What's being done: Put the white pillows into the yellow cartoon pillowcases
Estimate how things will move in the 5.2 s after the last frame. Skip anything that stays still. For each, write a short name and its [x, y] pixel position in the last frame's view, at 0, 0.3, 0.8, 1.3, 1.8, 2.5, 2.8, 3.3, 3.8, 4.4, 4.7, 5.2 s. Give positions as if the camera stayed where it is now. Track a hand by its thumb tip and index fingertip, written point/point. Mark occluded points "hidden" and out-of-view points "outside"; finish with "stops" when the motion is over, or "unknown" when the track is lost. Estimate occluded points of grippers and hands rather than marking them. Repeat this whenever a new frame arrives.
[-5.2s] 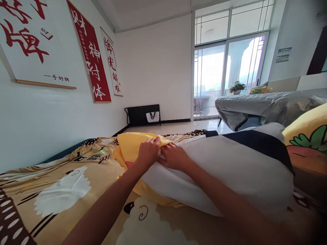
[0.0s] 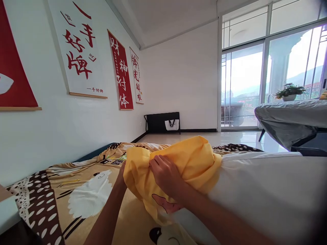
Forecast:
yellow cartoon pillowcase: [174, 163] [172, 164] [172, 166] [169, 167] [167, 173] [165, 178] [165, 177] [166, 175] [167, 171] [164, 172] [165, 179] [161, 182]
left hand: [133, 161]/[134, 165] [140, 164]/[138, 162] [140, 165]/[141, 161] [140, 152]/[140, 151] [141, 154]/[141, 151] [140, 161]/[137, 157] [145, 157]/[141, 157] [143, 147]/[140, 147] [152, 154]/[150, 156] [138, 144]/[136, 144] [143, 144]/[140, 147] [143, 163]/[141, 163]
right hand: [155, 165]/[153, 170] [155, 165]/[152, 171] [148, 174]/[146, 175] [157, 178]/[155, 181] [152, 155]/[150, 152] [145, 152]/[153, 156] [146, 153]/[152, 157] [169, 148]/[177, 155] [180, 152]/[193, 158] [175, 151]/[181, 156] [148, 150]/[151, 151] [143, 147]/[143, 151]

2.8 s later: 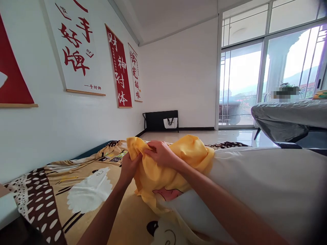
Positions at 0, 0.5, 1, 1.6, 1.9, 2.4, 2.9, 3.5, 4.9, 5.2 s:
yellow cartoon pillowcase: [163, 174] [165, 171] [165, 168] [162, 169] [163, 175] [160, 178] [162, 183] [162, 181] [164, 179] [165, 180]
left hand: [144, 154]/[140, 154] [142, 145]/[139, 145] [151, 151]/[149, 153] [138, 142]/[135, 141] [142, 141]/[139, 144] [142, 160]/[140, 160] [140, 154]/[136, 158] [142, 148]/[137, 150] [142, 155]/[142, 149] [139, 151]/[138, 148]
right hand: [145, 150]/[151, 154] [167, 145]/[176, 152] [179, 149]/[191, 155] [174, 148]/[179, 153] [147, 147]/[150, 148] [143, 144]/[142, 148] [144, 146]/[141, 149] [142, 145]/[143, 147] [147, 151]/[147, 151] [147, 144]/[146, 147]

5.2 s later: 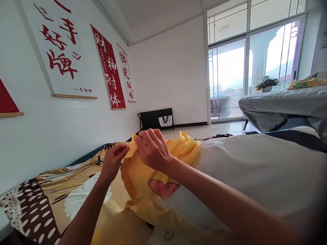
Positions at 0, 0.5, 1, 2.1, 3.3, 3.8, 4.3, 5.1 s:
yellow cartoon pillowcase: [157, 174] [158, 172] [157, 174] [156, 175] [152, 176] [151, 171] [151, 167] [152, 153]
left hand: [131, 149]/[131, 147] [132, 153]/[132, 150] [131, 153]/[131, 150] [127, 156]/[125, 153] [123, 154]/[121, 155] [126, 153]/[124, 151] [129, 154]/[128, 151] [118, 129]/[114, 129]
right hand: [138, 142]/[138, 145] [139, 150]/[136, 152] [136, 151]/[134, 152] [136, 149]/[132, 149] [129, 144]/[131, 148] [156, 149]/[159, 144] [184, 146]/[194, 145] [190, 122]/[201, 128]

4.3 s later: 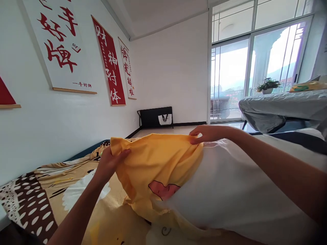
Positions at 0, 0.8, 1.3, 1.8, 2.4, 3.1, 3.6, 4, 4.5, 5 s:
yellow cartoon pillowcase: [154, 165] [155, 150] [138, 161] [143, 156] [136, 156] [143, 151] [144, 175] [144, 176] [144, 180] [141, 182]
white pillow with dark stripe: [239, 185] [247, 187] [225, 192] [230, 190] [225, 189] [209, 177] [221, 184] [220, 179] [222, 184] [214, 192]
left hand: [132, 151]/[131, 148] [121, 124]/[117, 125] [111, 135]/[107, 135] [105, 135]/[101, 133] [103, 137]/[100, 135] [119, 136]/[116, 134] [177, 182]/[178, 178] [194, 190]/[189, 190] [188, 169]/[186, 175] [179, 172]/[178, 177]
right hand: [188, 144]/[198, 144] [195, 120]/[207, 127] [181, 138]/[183, 144] [194, 139]/[201, 139] unknown

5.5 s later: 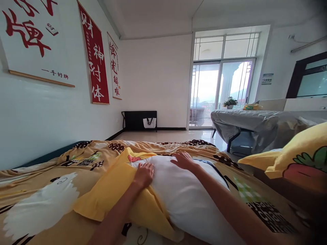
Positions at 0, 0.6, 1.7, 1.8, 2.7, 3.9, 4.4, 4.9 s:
yellow cartoon pillowcase: [121, 189] [118, 187] [121, 170] [122, 166] [124, 166] [151, 133] [164, 151] [159, 149]
white pillow with dark stripe: [190, 192] [189, 192] [197, 199] [198, 201] [196, 205] [217, 191] [162, 185] [166, 184]
left hand: [153, 169]/[155, 165] [151, 164]/[153, 163] [162, 149]/[163, 149] [168, 154]/[169, 153] [166, 159]/[167, 157] [168, 144]/[170, 146] [129, 165]/[133, 165] [153, 164]/[157, 166]
right hand: [171, 161]/[172, 160] [172, 161]/[177, 161] [161, 184]/[164, 169] [162, 183]/[163, 173] [168, 174]/[168, 165] unknown

